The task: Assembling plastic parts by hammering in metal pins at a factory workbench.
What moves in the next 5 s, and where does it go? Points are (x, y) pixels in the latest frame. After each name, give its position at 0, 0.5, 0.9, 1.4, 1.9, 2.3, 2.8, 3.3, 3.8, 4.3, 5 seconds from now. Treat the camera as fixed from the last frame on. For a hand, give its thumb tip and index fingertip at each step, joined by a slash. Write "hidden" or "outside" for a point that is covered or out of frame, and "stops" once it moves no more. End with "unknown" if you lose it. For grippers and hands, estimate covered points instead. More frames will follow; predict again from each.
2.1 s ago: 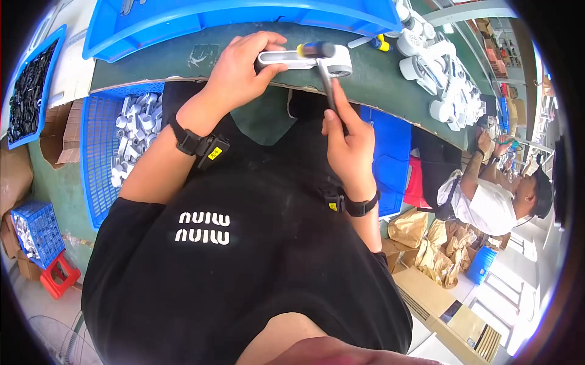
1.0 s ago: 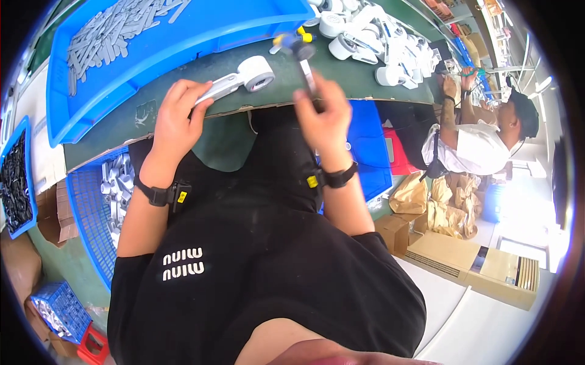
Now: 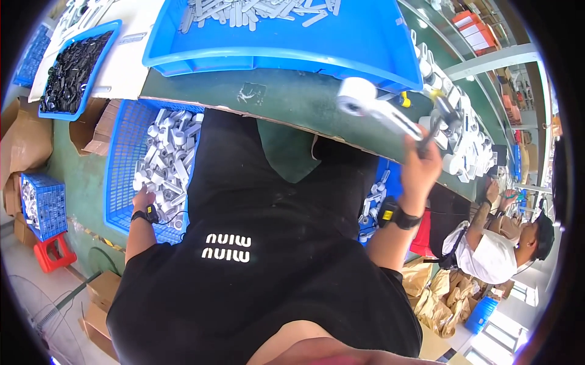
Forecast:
small mallet with yellow and black head: (432, 130) (363, 100) (373, 98) (376, 98) (377, 98) (380, 100) (375, 103) (374, 104) (385, 99) (371, 99) (355, 104)
white plastic housing with round head: (377, 108) (307, 108) (306, 108) (306, 108) (330, 114) (330, 114) (330, 114) (330, 114) (315, 106) (307, 109) (311, 109)
gray plastic strip: hidden hidden hidden hidden hidden hidden hidden (327, 103) (339, 105) (327, 112) (325, 111)
left hand: (144, 183)/(147, 187) (272, 129)/(271, 125) (332, 121)/(336, 113) (335, 120)/(337, 114) (345, 84)/(343, 79) outside (314, 3)/outside (339, 109)/(333, 105) (317, 116)/(323, 92) (315, 118)/(317, 96) (319, 117)/(311, 108)
right hand: (404, 135)/(412, 126) (345, 125)/(342, 110) (354, 118)/(348, 106) (356, 116)/(350, 104) (357, 115)/(351, 104) (358, 114)/(355, 102) (355, 114)/(352, 103) (358, 114)/(352, 99) (363, 106)/(360, 109) (348, 113)/(347, 116) (342, 114)/(344, 116)

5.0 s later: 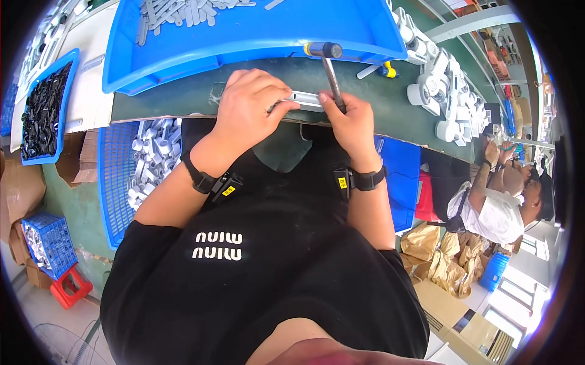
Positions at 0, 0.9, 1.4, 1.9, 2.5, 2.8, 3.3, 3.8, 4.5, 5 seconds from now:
small mallet with yellow and black head: (333, 82) (364, 92) (373, 130) (376, 121) (379, 114) (335, 114) (361, 113) (307, 116) (372, 80) (372, 77)
white plastic housing with round head: (285, 99) (287, 100) (287, 101) (298, 108) (317, 96) (315, 96) (309, 98) (308, 98) (267, 97) (289, 100)
gray plastic strip: (302, 97) (315, 99) (316, 100) (324, 121) (301, 91) (302, 91) (284, 96) (280, 96) hidden hidden
left hand: (295, 105)/(285, 97) (304, 104)/(302, 100) (303, 102)/(301, 100) (304, 116)/(318, 112) (291, 102)/(296, 92) (288, 101)/(296, 93) (291, 104)/(290, 79) (287, 105)/(279, 66) (316, 103)/(330, 74) outside
right hand: (321, 96)/(324, 97) (356, 119)/(362, 94) (359, 157)/(367, 127) (367, 147)/(374, 122) (369, 145)/(385, 112) (347, 144)/(352, 113) (347, 147)/(354, 115) (323, 145)/(322, 112) (363, 99)/(370, 73) (355, 95)/(358, 74)

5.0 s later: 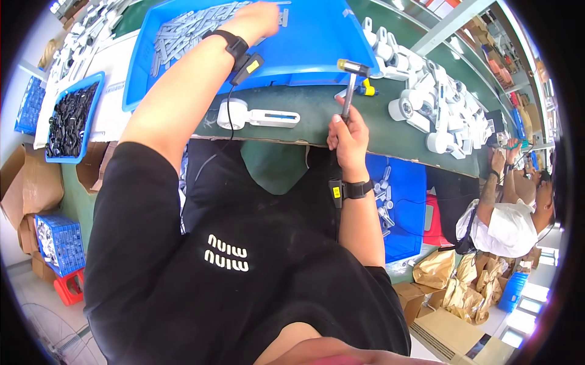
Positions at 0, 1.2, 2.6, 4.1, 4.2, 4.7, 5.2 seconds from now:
small mallet with yellow and black head: (348, 97) (318, 86) (307, 99) (320, 130) (338, 133) (326, 133) (317, 122)
white plastic housing with round head: (256, 117) (256, 117) (264, 119) (256, 118) (258, 118) (283, 115) (285, 112)
gray plastic strip: hidden (285, 111) (281, 116) (288, 116) (290, 116) (272, 115) (278, 110)
left hand: (269, 25)/(268, 22) (271, 113)/(276, 109) (266, 115)/(267, 111) (277, 119)/(278, 115) (276, 121)/(283, 114) (261, 123)/(273, 117) (268, 118)/(270, 111)
right hand: (332, 115)/(337, 96) (302, 105)/(299, 105) (298, 114)/(301, 113) (320, 156)/(320, 134) (331, 158)/(332, 133) (327, 155)/(327, 132) (326, 139)/(329, 116)

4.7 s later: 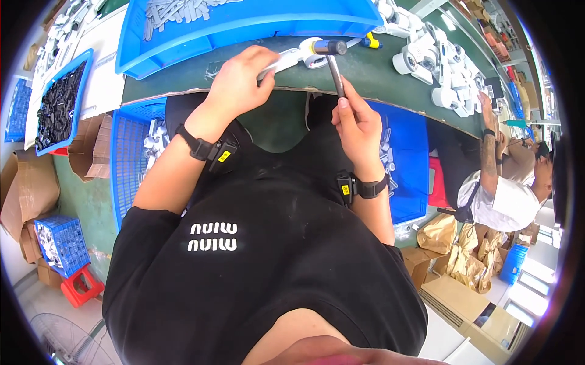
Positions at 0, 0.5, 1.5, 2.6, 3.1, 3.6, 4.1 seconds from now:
small mallet with yellow and black head: (336, 78) (325, 69) (310, 72) (309, 81) (400, 65) (387, 53) (344, 44)
white plastic housing with round head: (292, 58) (296, 57) (293, 59) (294, 60) (295, 57) (164, 111) hidden
white plastic housing with round head: (411, 67) (411, 67) (411, 67) (411, 67) (411, 67) (377, 68) (311, 62)
gray plastic strip: (278, 63) (284, 58) (273, 63) (273, 64) (279, 60) (150, 121) hidden
left hand: (266, 72)/(279, 65) (273, 67)/(275, 60) (276, 69)/(271, 57) (279, 72)/(252, 38) (274, 68)/(270, 58) (133, 118)/(139, 115) (146, 171)/(151, 173)
right hand: (339, 100)/(337, 77) (336, 85)/(337, 63) (323, 90)/(319, 65) (302, 101)/(299, 73) (388, 75)/(408, 62) (367, 68)/(386, 55) (342, 65)/(339, 44)

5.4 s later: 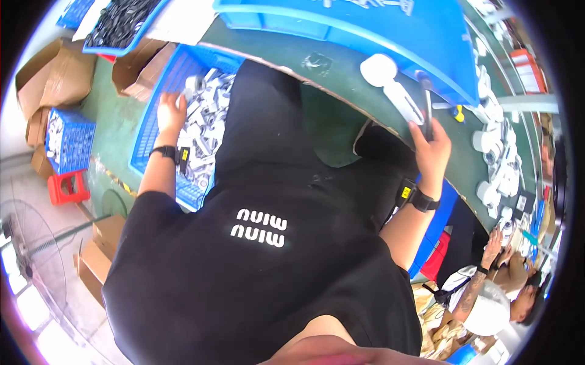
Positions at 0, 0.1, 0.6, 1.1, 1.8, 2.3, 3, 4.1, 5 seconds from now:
small mallet with yellow and black head: (428, 109) (422, 108) (426, 111) (422, 110) (435, 117) (456, 104) (465, 126) (423, 108) (427, 109)
white plastic housing with round head: (391, 89) (387, 86) (388, 97) (392, 97) (399, 98) (418, 94) (418, 94) (400, 92) (412, 100)
gray plastic strip: hidden hidden hidden hidden hidden (414, 82) (421, 114) (400, 107) (409, 112)
left hand: (183, 96)/(178, 93) (186, 111)/(182, 112) (185, 127)/(182, 129) outside outside (400, 70)/(412, 69) (405, 106)/(416, 104) (390, 109)/(389, 99) (398, 114)/(398, 107)
right hand: (412, 123)/(421, 115) (409, 122)/(415, 113) (412, 128)/(419, 113) (411, 127)/(417, 112) (419, 127)/(425, 115) (431, 109)/(428, 100) (437, 122)/(433, 118) (413, 116)/(413, 114) (417, 121)/(423, 108)

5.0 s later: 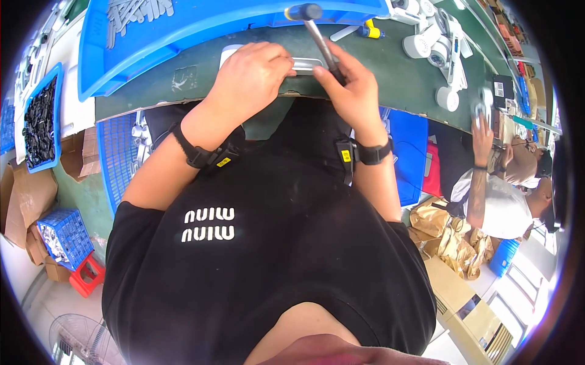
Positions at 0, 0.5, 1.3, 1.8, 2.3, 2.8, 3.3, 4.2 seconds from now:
small mallet with yellow and black head: (323, 47) (345, 85) (368, 85) (361, 81) (362, 78) (383, 80) (356, 74) (369, 83)
white plastic housing with round head: (272, 63) (268, 63) (270, 64) (296, 74) (309, 63) (308, 61) (304, 63) (295, 63)
gray plastic strip: (303, 62) (302, 63) (304, 63) (310, 97) (292, 55) (296, 54) (294, 55) (285, 57)
left hand: (290, 72)/(286, 65) (290, 71)/(285, 67) (291, 70)/(286, 66) (290, 86)/(310, 79) (281, 65)/(283, 55) (279, 65)/(284, 57) (283, 65)/(284, 55) (287, 67)/(282, 42)
right hand: (317, 66)/(319, 48) (347, 110)/(352, 83) (354, 112)/(363, 84) (356, 105)/(363, 80) (357, 104)/(363, 75) (362, 105)/(372, 77) (354, 103)/(359, 74) (345, 103)/(345, 73)

